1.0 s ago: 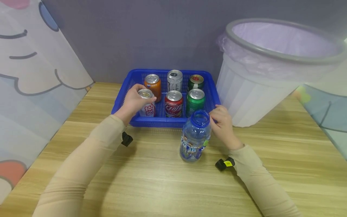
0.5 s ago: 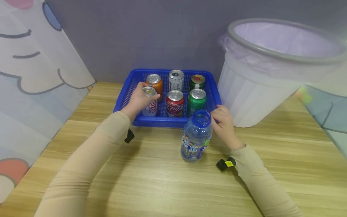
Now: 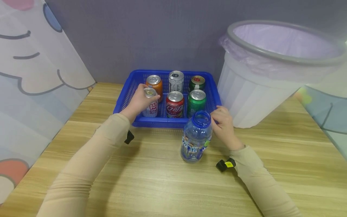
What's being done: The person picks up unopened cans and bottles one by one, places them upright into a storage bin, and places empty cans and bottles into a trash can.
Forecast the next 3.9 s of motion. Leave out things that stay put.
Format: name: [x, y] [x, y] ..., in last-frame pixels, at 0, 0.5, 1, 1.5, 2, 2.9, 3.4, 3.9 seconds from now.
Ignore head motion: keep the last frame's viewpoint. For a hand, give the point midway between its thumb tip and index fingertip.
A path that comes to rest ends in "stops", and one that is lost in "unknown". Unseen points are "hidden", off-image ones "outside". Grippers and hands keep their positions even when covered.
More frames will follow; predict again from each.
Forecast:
left hand: [151, 91] [149, 90] [144, 84] [141, 88] [142, 89] stops

